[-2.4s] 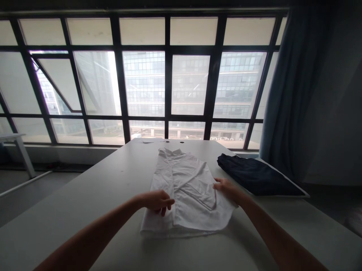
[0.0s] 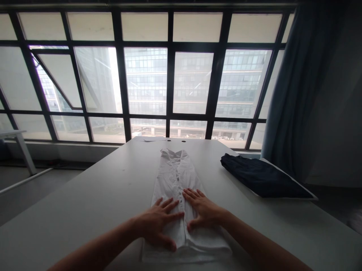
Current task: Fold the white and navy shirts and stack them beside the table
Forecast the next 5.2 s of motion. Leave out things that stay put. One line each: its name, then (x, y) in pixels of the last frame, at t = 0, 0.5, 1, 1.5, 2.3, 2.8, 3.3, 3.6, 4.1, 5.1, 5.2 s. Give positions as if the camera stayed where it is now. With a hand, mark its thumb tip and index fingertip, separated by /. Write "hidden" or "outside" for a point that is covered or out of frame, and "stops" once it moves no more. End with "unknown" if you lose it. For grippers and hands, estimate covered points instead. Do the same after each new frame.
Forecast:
white shirt: (180, 199) (179, 203) (180, 210) (178, 213) (177, 205) (177, 198) (177, 198) (178, 202) (176, 205) (185, 196) (184, 196)
left hand: (175, 254)/(186, 213) (171, 212)/(173, 194) (174, 220)/(173, 212) (173, 217)/(176, 197) (167, 172)/(166, 166) (159, 162)/(159, 164) (162, 161)/(161, 162) (169, 177)/(168, 171) (169, 170)/(167, 165) (198, 168)/(194, 163) (200, 170)/(197, 165)
right hand: (186, 230)/(180, 192) (198, 268)/(175, 205) (186, 218)/(184, 203) (181, 214)/(177, 194) (175, 233)/(167, 205) stops

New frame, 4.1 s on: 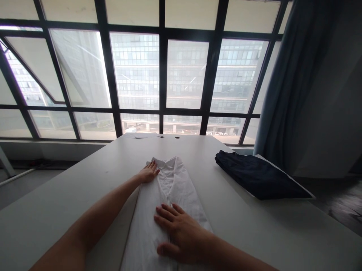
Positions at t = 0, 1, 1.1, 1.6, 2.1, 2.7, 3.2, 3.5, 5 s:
white shirt: (167, 208) (174, 202) (174, 202) (167, 218) (164, 207) (163, 207) (160, 197) (160, 193) (162, 187)
left hand: (159, 170)/(157, 164) (190, 167)/(187, 162) (192, 170)/(190, 164) (184, 187)/(184, 178) (177, 172)/(178, 166) (178, 185)/(179, 176) (175, 173)/(177, 168) (174, 173)/(175, 167) unknown

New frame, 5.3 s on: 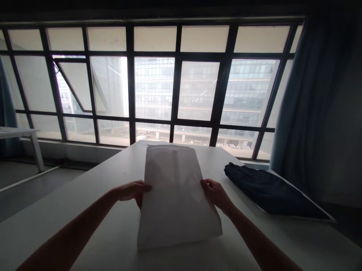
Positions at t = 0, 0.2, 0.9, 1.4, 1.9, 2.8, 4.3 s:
white shirt: (175, 197) (176, 210) (173, 214) (174, 211) (174, 214) (177, 210) (177, 198)
left hand: (151, 191)/(153, 198) (153, 201)/(146, 206) (150, 206)/(138, 212) (152, 181)/(151, 183) (151, 186)/(144, 194) (163, 208)/(165, 196) (170, 207)/(169, 195)
right hand: (201, 181)/(200, 187) (197, 195)/(198, 193) (195, 201)/(195, 193) (195, 193)/(194, 183) (197, 201)/(195, 194) (197, 201)/(196, 194) (181, 211)/(184, 197)

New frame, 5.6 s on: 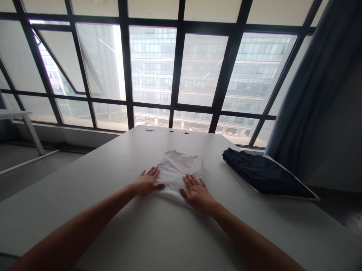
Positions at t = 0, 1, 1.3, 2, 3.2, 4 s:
white shirt: (178, 175) (177, 175) (178, 175) (176, 176) (178, 175) (181, 210)
left hand: (165, 184)/(159, 172) (153, 178)/(151, 176) (153, 180)/(151, 177) (147, 184)/(148, 180) (166, 181)/(165, 172) (179, 198)/(181, 188)

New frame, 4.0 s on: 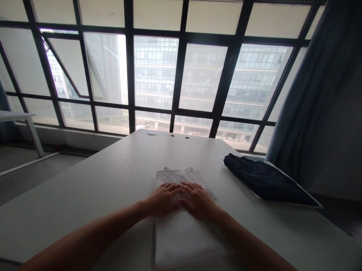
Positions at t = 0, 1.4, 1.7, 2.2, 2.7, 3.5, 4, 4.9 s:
white shirt: (184, 216) (186, 217) (186, 217) (179, 197) (174, 189) (181, 195) (178, 196) (182, 201)
left hand: (182, 204)/(183, 193) (173, 192)/(172, 178) (171, 188)/(169, 176) (160, 178)/(154, 171) (146, 173)/(142, 178) (164, 189)/(165, 178) (161, 184)/(161, 176) (163, 187)/(157, 174)
right hand: (182, 197)/(180, 186) (192, 187)/(193, 178) (199, 182)/(201, 175) (204, 179)/(205, 175) (203, 181)/(205, 179) (200, 183)/(202, 179) (199, 183)/(201, 179) (202, 184)/(203, 179)

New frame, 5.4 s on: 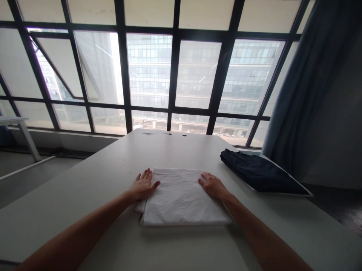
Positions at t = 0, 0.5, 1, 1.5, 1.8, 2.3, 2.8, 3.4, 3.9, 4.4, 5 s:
white shirt: (180, 196) (180, 196) (180, 196) (181, 192) (180, 191) (179, 190) (177, 198) (175, 199) (185, 201) (189, 181) (175, 185)
left hand: (159, 180)/(152, 170) (159, 179)/(153, 172) (169, 186)/(165, 174) (173, 195)/(169, 180) (167, 187)/(163, 175) (161, 182)/(161, 176) (162, 181)/(163, 174) (155, 173)/(153, 180) (158, 185)/(154, 187) (173, 188)/(176, 185) (155, 175)/(151, 167)
right hand: (200, 179)/(200, 175) (199, 179)/(200, 174) (195, 178)/(195, 172) (190, 182)/(192, 175) (191, 182)/(194, 175) (195, 180)/(196, 173) (192, 183)/(192, 176) (189, 186)/(189, 176) (205, 176)/(206, 172) (204, 175)/(212, 180) (191, 185)/(201, 175)

